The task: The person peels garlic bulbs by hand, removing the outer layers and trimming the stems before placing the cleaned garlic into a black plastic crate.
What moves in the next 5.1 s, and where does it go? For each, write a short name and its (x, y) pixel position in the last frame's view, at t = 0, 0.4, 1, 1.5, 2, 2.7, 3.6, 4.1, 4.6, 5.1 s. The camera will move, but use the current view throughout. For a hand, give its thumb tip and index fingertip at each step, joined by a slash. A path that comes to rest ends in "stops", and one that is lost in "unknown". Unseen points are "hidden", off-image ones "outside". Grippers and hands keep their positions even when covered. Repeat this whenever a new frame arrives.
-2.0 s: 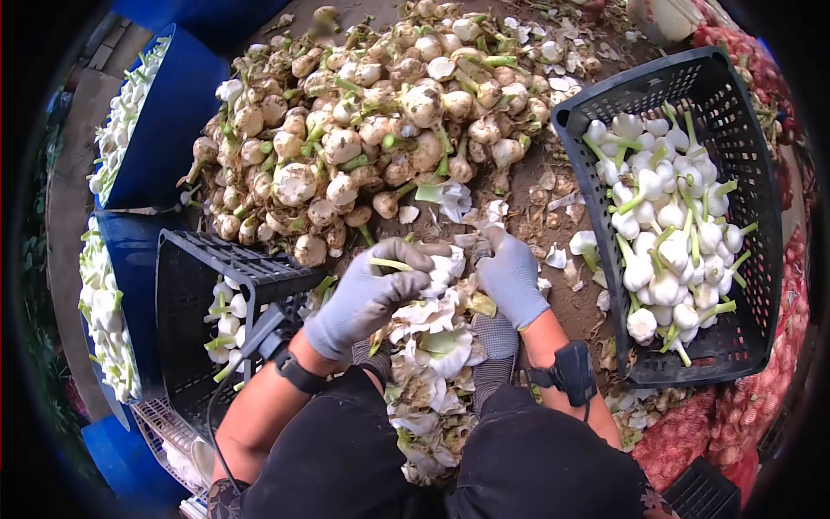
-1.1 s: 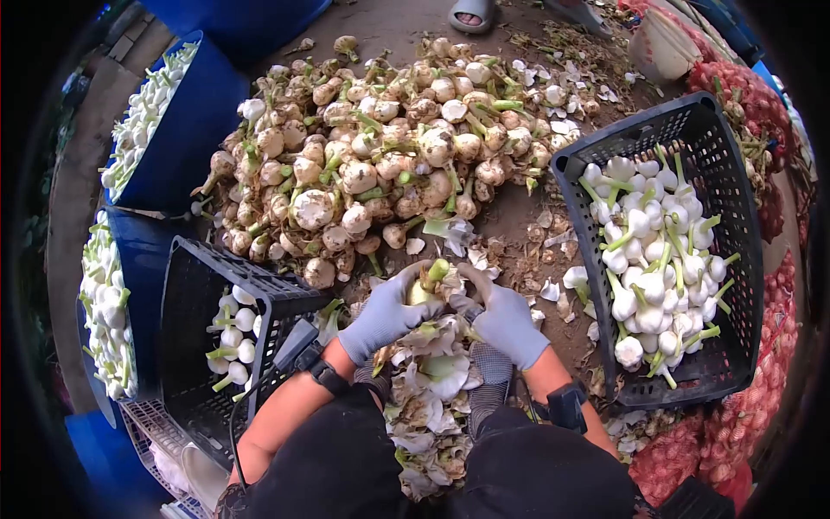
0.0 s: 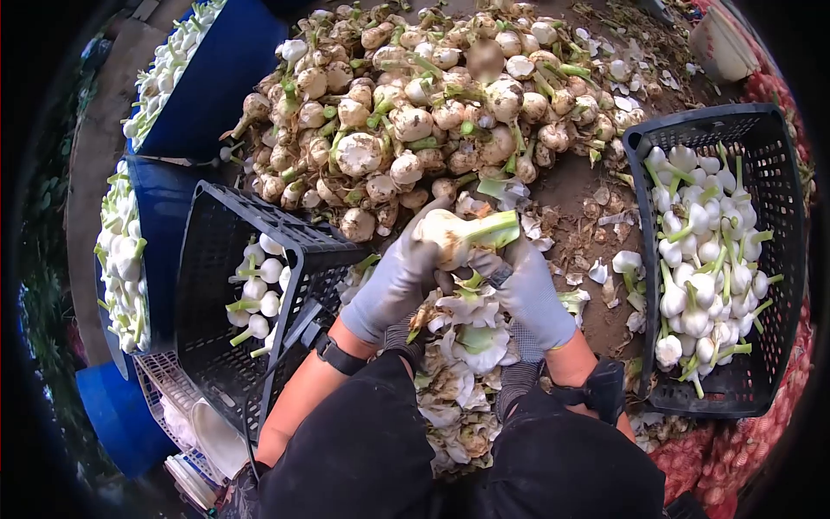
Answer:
small knife: (495, 272) (487, 290) (454, 343) (426, 382) (464, 348) (501, 311) (492, 255) (473, 261) (470, 275) (478, 264)
large garlic bulb with green stem: (447, 237) (434, 259) (389, 246) (282, 223) hidden hidden hidden hidden hidden hidden
garlic bulb with green stem: hidden hidden hidden hidden hidden hidden (452, 239) (438, 244) (431, 237) (407, 255)
left hand: (438, 245)/(451, 208) (467, 264)/(458, 227) (357, 205)/(396, 204) (222, 207)/(260, 190) (305, 427)/(302, 414) (359, 451)/(362, 437) (458, 263)/(442, 196) (439, 271)/(414, 191) (410, 248)/(403, 206) (345, 228)/(386, 219)
right hand: (482, 253)/(478, 238) (473, 283)/(462, 263) (466, 357)/(449, 315) (452, 360)/(429, 352) (445, 386)/(429, 376) (494, 308)/(479, 290) (474, 251)/(463, 228) (458, 243)/(446, 251) (463, 270)/(447, 265) (484, 299)/(478, 293)

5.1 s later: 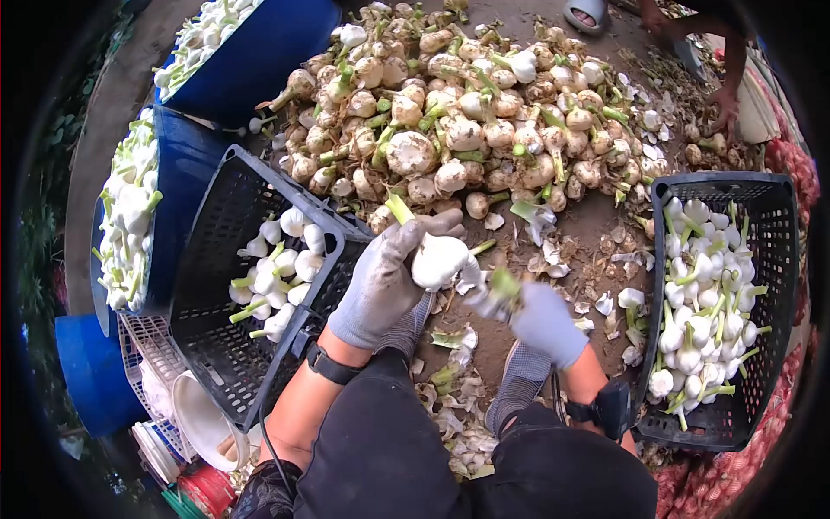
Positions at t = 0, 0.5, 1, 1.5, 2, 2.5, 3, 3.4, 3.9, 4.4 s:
small knife: (514, 279) (526, 268) (538, 257) (514, 288) (502, 294) (485, 327) (496, 315) (505, 306) (515, 295) (505, 296)
garlic bulb with green stem: (438, 259) (215, 228) (272, 225) hidden hidden hidden hidden hidden hidden hidden
garlic bulb with green stem: hidden hidden (488, 245) (467, 269) (461, 256) (447, 269) (299, 204) (241, 274) hidden hidden
garlic bulb with green stem: hidden hidden hidden (501, 202) (501, 202) (501, 202) (501, 202) (532, 165) (484, 281) (474, 260)
left hand: (409, 221)/(444, 221) (212, 229)/(186, 190) (483, 281)/(488, 213) (474, 296)/(481, 235) (469, 276)/(461, 221) (459, 264)/(458, 241) (242, 205)/(271, 171) (417, 235)/(410, 180) (483, 308)/(490, 253) (461, 250)/(486, 235)
right hand: (507, 313)/(500, 306) (540, 222)/(529, 184) (523, 225)/(512, 223) (496, 266)/(482, 269) (485, 281)/(480, 266) (468, 309)/(459, 294) (495, 353)/(484, 340) (550, 190)/(546, 169) (504, 273)/(491, 282) (498, 280)/(506, 267)

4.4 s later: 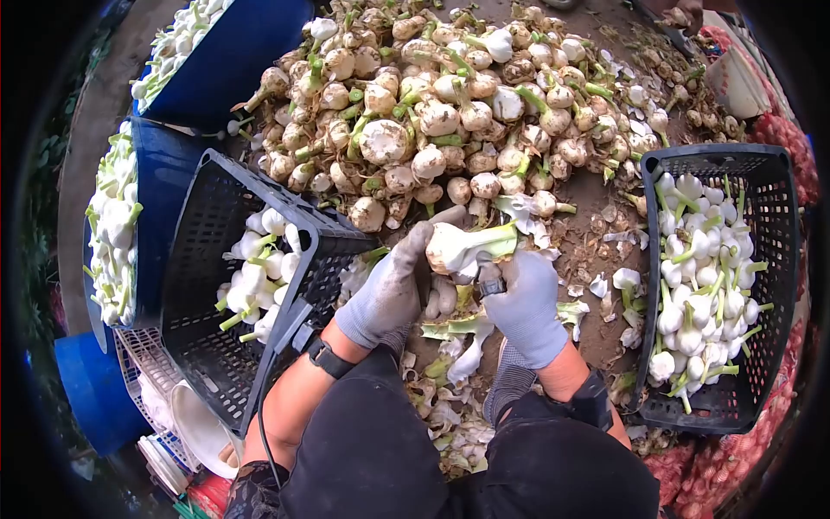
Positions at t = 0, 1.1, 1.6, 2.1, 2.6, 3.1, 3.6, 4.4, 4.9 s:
small knife: (490, 284) hidden hidden hidden (517, 264) (499, 271) hidden hidden (532, 284)
garlic bulb with green stem: (450, 248) (441, 223) hidden hidden hidden hidden hidden hidden hidden
garlic bulb with green stem: (543, 204) (543, 204) (578, 204) (521, 228) (483, 245) (480, 237) (460, 245) hidden hidden
garlic bulb with green stem: hidden hidden hidden hidden hidden hidden hidden (530, 287) (525, 216)
left hand: (436, 238)/(465, 221) (402, 198)/(438, 192) (556, 179)/(546, 159) (493, 243)/(490, 232) (485, 267)/(487, 229) (472, 244)/(473, 206) (457, 231)/(464, 238) (472, 218)/(480, 200) (506, 286)/(497, 213)
right hand: (482, 267)/(489, 253) (484, 356)/(482, 346) (540, 244)/(539, 215) (522, 256)/(517, 206) (505, 248)/(490, 249) (488, 254)/(484, 248) (510, 259)/(505, 246) (542, 298)/(533, 274) (526, 267)/(519, 247)

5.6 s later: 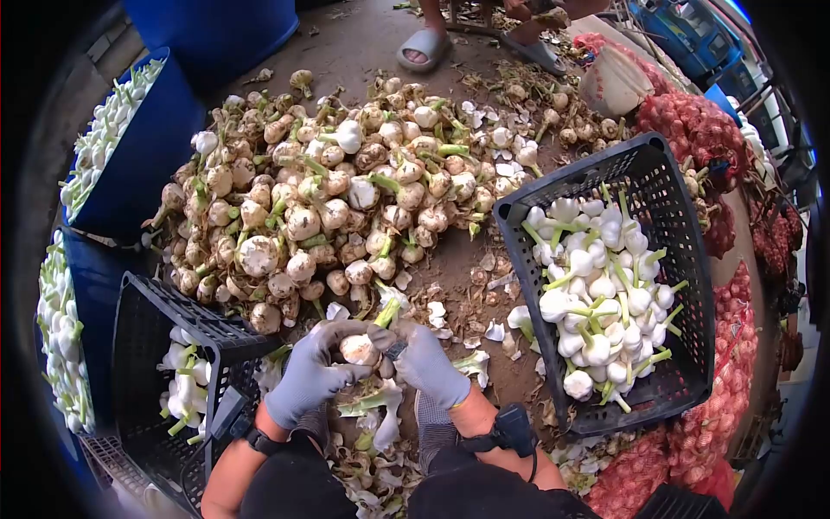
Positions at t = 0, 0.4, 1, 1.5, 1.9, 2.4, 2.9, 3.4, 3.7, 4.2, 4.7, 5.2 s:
small knife: (393, 349) (393, 358) (383, 352) hidden hidden hidden (391, 355) (382, 358) (380, 356) (376, 367) hidden hidden
garlic bulb with green stem: (359, 349) (346, 348) (343, 337) (339, 358) (316, 321) hidden hidden hidden hidden hidden hidden hidden
garlic bulb with green stem: (358, 272) (358, 272) (358, 272) (358, 272) (358, 272) (358, 272) (363, 355) (341, 337) (342, 335) (339, 344) (320, 328) (125, 344)
left hand: (367, 375)/(360, 326) (356, 371)/(353, 326) (349, 347)/(344, 310) (342, 348)/(352, 341) (289, 302)/(324, 292) (347, 319)/(351, 307) (370, 375)/(361, 323) (325, 340)/(347, 320) (337, 343)/(348, 318) (337, 331)/(340, 317) (289, 313)/(321, 303) (152, 345)/(118, 314)
right hand: (382, 347)/(366, 336) (375, 345)/(362, 345) (365, 350)/(358, 337) (389, 352)/(390, 344) (391, 409)/(383, 402) (383, 277)/(379, 258) (378, 347)/(367, 334) (370, 343)/(374, 341) (368, 346)/(361, 330) (365, 364)/(357, 352) (384, 414)/(382, 411) (380, 304)/(355, 293)

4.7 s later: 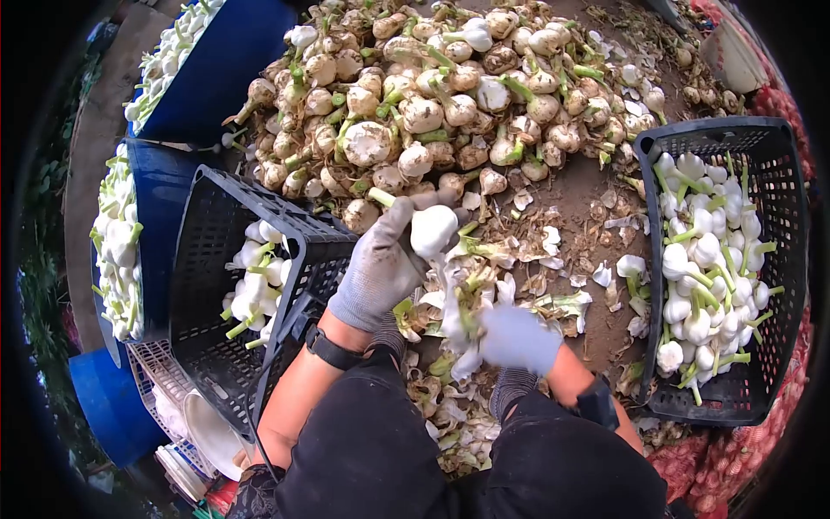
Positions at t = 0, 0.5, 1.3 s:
garlic bulb with green stem: (433, 230) (180, 233) hidden
small garlic bulb with green stem: (493, 182) (491, 179) (472, 245)
left hand: (406, 204)/(443, 199) (216, 229)/(174, 191) (479, 268)/(478, 220)
right hand: (480, 342)/(477, 338) (501, 216)/(474, 199) (488, 243)/(477, 249)

